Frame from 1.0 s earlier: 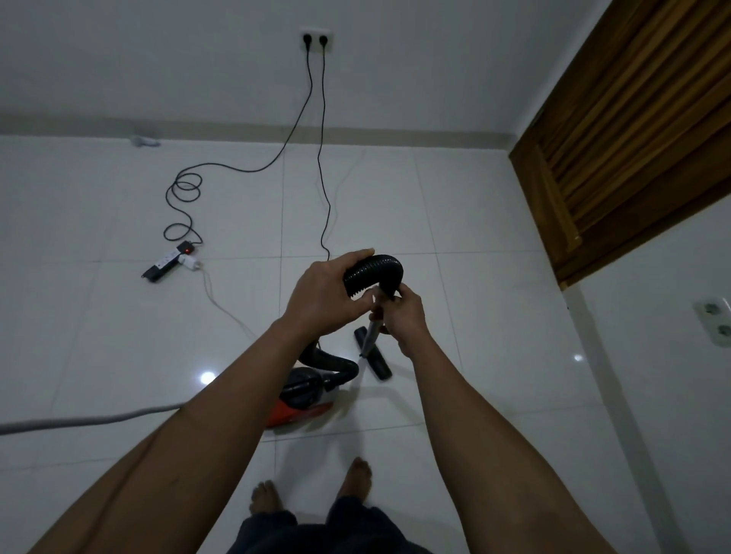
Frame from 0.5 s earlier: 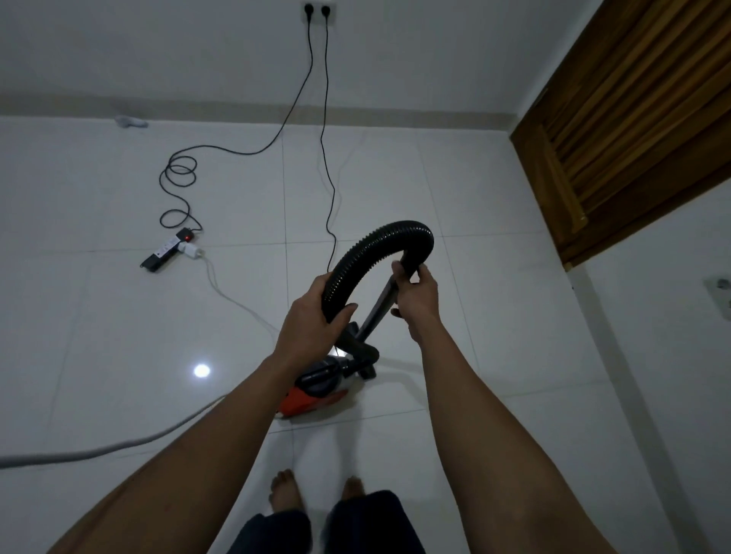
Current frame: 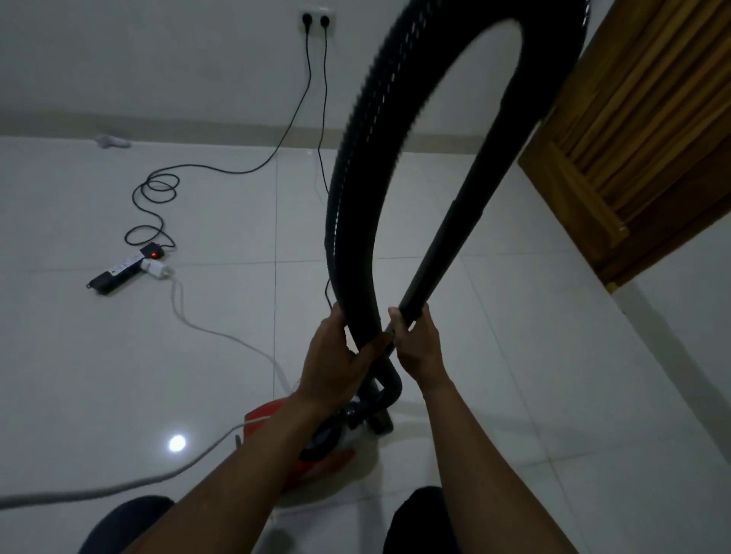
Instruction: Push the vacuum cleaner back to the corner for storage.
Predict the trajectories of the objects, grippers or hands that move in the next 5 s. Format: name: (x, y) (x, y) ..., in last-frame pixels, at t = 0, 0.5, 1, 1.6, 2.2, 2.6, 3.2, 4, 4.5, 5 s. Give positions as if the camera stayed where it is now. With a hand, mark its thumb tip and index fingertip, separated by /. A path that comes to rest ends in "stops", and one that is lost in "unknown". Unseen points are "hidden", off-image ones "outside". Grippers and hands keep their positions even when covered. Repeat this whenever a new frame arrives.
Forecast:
red and black vacuum cleaner with hose and wand: (320, 443) (304, 460) (297, 455) (299, 449) (303, 446) (305, 444) (319, 426) (494, 250) (620, 28) outside
left hand: (389, 331)/(373, 300) (343, 370)/(333, 342) (312, 417)/(298, 416) (311, 421)/(289, 414) (312, 410)/(294, 395) (318, 410)/(308, 389) (328, 397)/(321, 395) (489, 209)/(465, 224) outside/(597, 24) outside
right hand: (391, 307)/(399, 308) (383, 326)/(386, 329) (378, 324)/(381, 328) (376, 318)/(380, 319) (378, 313)/(381, 315) (379, 319)/(388, 313) (415, 301)/(430, 299) outside outside outside

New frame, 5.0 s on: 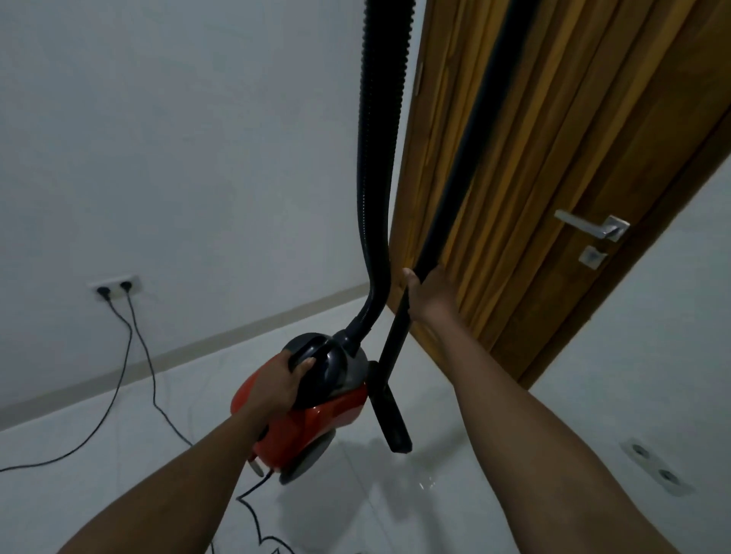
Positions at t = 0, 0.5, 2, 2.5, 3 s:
red and black vacuum cleaner with hose and wand: (304, 400) (320, 282) hidden hidden (349, 273)
left hand: (312, 356)/(304, 359) (324, 259)/(321, 259) unknown
right hand: (403, 267)/(422, 267) (387, 195)/(397, 199) unknown

